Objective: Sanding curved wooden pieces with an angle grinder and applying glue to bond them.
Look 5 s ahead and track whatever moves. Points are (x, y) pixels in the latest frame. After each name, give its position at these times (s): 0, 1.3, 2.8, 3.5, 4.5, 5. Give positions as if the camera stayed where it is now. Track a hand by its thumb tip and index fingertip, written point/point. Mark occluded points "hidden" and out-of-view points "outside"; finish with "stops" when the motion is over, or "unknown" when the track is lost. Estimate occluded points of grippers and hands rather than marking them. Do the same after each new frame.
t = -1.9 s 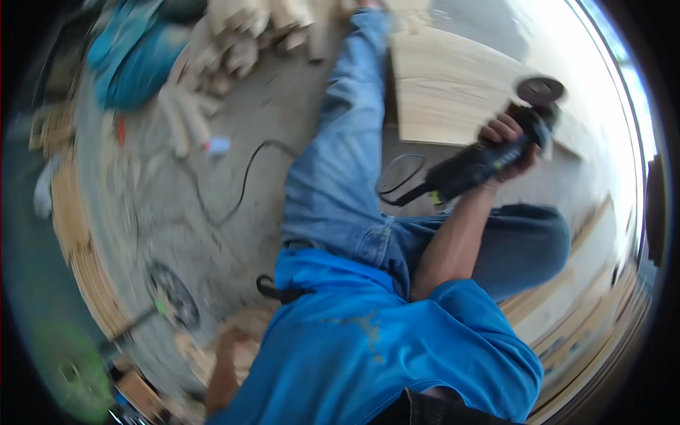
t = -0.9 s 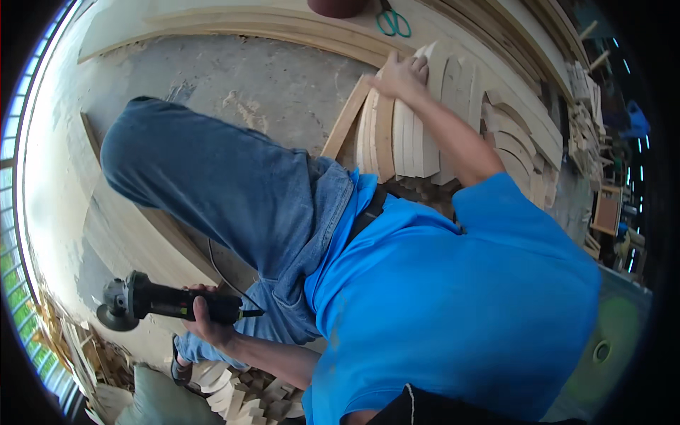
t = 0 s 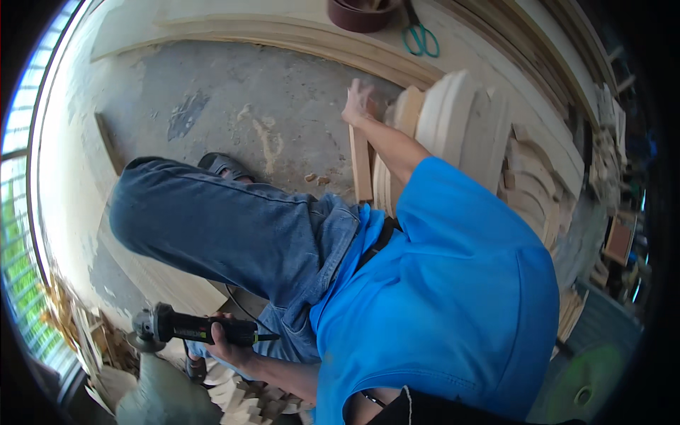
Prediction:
black corded angle grinder: (191, 327) (205, 346) (201, 306) (218, 321) (207, 277) (189, 230)
curved wooden piece: (360, 149) (167, 252) (211, 296) (202, 292) (209, 289) (207, 288)
left hand: (217, 325)/(208, 317) (219, 335)/(216, 329) (231, 333)/(219, 336) stops
right hand: (347, 103)/(358, 87) (202, 296)/(194, 290) (209, 320)/(185, 301) (225, 333)/(210, 322) (209, 294)/(193, 277) (179, 250)/(167, 230)

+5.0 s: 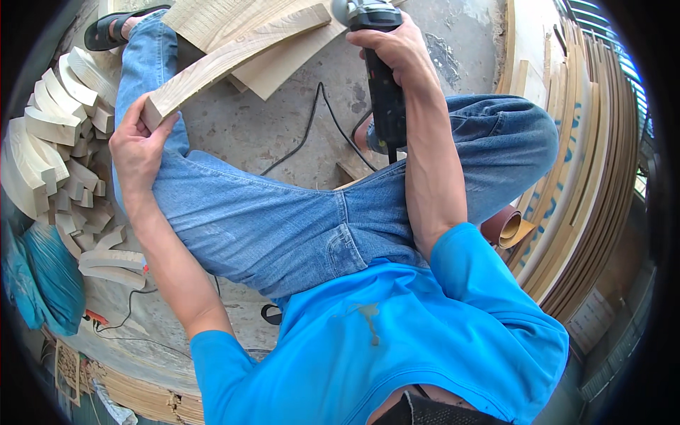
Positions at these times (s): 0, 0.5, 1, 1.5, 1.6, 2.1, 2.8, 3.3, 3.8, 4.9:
black corded angle grinder: (382, 64) (297, 95) (262, 111) (306, 83) (320, 77) (376, 56) (261, 114) (307, 86) (375, 58) (294, 88)
curved wooden piece: (236, 53) (220, 60) (237, 48) (226, 59) (230, 56) (232, 54) (242, 44) (228, 58) (235, 49) (223, 61)
right hand: (354, 39)/(374, 23) (275, 101)/(272, 67) (232, 129)/(226, 82) (274, 89)/(281, 56) (288, 78)/(298, 47) (348, 30)/(363, 20) (239, 141)/(226, 80) (278, 93)/(280, 58) (347, 37)/(370, 21) (263, 91)/(267, 62)

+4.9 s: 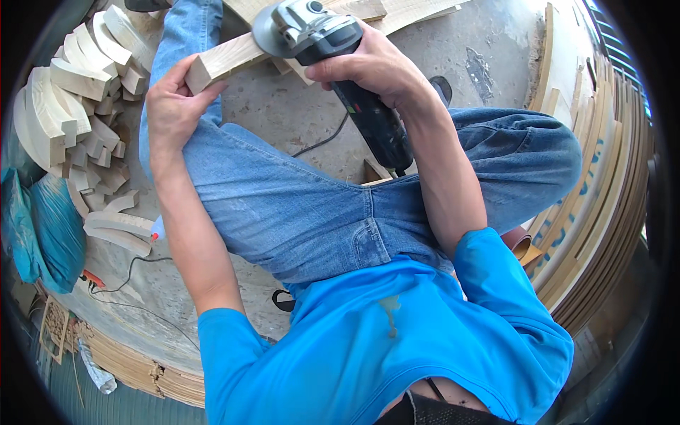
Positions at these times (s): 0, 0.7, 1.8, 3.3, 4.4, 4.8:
black corded angle grinder: (345, 76) (423, 59) (430, 71) (397, 67) (333, 97) (334, 98)
curved wooden piece: (274, 38) (286, 31) (285, 18) (309, 29) (327, 28) (324, 25)
left hand: (224, 81)/(214, 54) (223, 72)/(211, 54) (214, 66)/(194, 43) (240, 39)/(253, 60) (257, 47)/(269, 57) (259, 49)/(270, 59)
right hand: (315, 74)/(321, 46) (408, 26)/(414, 24) (429, 37)/(420, 28) (376, 65)/(380, 25) (308, 105)/(326, 53) (314, 105)/(331, 53)

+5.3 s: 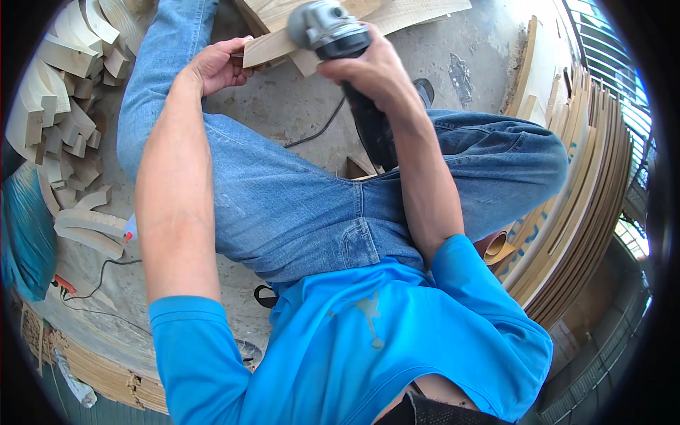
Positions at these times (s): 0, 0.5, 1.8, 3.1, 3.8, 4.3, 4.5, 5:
black corded angle grinder: (356, 76) (334, 85) (349, 80) (435, 51) (364, 75) (400, 61) (328, 85) (426, 39)
curved wooden piece: (303, 32) (327, 22) (312, 24) stops
left hand: (252, 37)/(261, 50) (254, 38)/(261, 51) (235, 35)/(235, 56) (234, 33)/(234, 56) (231, 34)/(232, 57) stops
right hand: (326, 69)/(349, 33) (314, 84)/(333, 42) (329, 73)/(348, 38) (417, 25)/(430, 20) (348, 62)/(367, 34) (382, 46)/(397, 27) (314, 92)/(326, 44) (405, 14)/(418, 11)

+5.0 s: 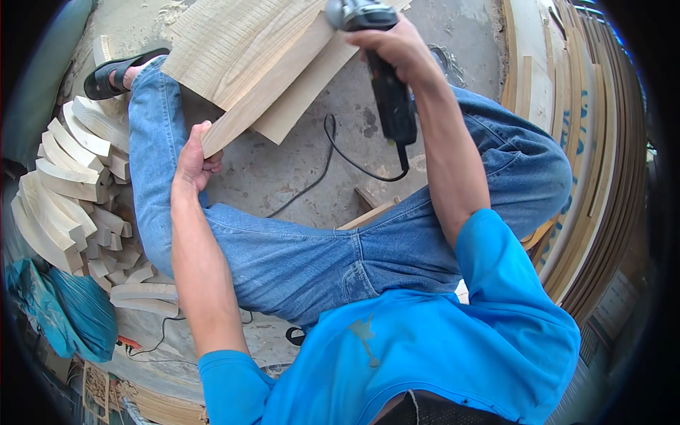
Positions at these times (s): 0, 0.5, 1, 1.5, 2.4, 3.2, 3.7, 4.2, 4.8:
black corded angle grinder: (382, 58) (394, 80) (315, 137) (282, 162) (281, 159) (345, 100) (335, 113) (330, 114) (378, 83)
curved wooden piece: (274, 82) (266, 59) (266, 58) (276, 62) (278, 61) (268, 66) (267, 63) (264, 63) (270, 61)
left hand: (207, 118)/(214, 140) (210, 114)/(218, 109) (203, 116)/(221, 117) (212, 115)/(230, 112) (212, 113)/(231, 113) (208, 118)/(231, 121) (204, 118)/(226, 121) stops
right hand: (349, 42)/(365, 29) (370, 55)/(374, 41) (292, 151)/(292, 86) (264, 177)/(261, 118) (266, 171)/(267, 112) (318, 97)/(339, 61) (309, 105)/(333, 66) (309, 111)/(332, 69) (350, 62)/(377, 43)

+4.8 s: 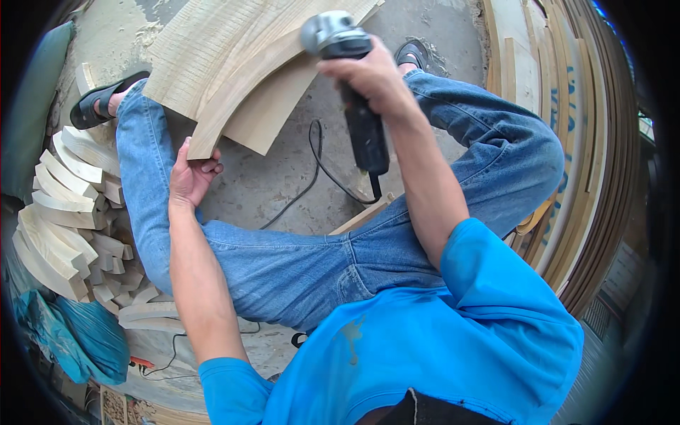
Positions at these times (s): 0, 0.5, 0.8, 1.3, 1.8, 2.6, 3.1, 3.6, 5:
black corded angle grinder: (355, 85) (288, 133) (317, 109) (386, 68) (452, 52) (562, 129) (559, 185) (559, 193) (557, 191)
glue bottle with red nozzle: (188, 306) (188, 306) (188, 306) (188, 306) (188, 306) (136, 226) (286, 75) (287, 71) (286, 65)
left hand: (188, 137)/(209, 138) (186, 140)/(207, 141) (184, 141)/(205, 142) (170, 153)/(177, 149) (206, 284)/(212, 288) (146, 223)/(114, 210) (300, 85)/(276, 60) (294, 84)/(275, 57) (287, 80)/(272, 52)
right hand: (324, 67)/(351, 44) (271, 136)/(286, 84) (290, 98)/(317, 62) (390, 12)/(380, 13) (507, 22)/outside (615, 141)/(600, 109) (609, 202)/(601, 168) (618, 194)/(606, 167) (620, 192)/(607, 163)

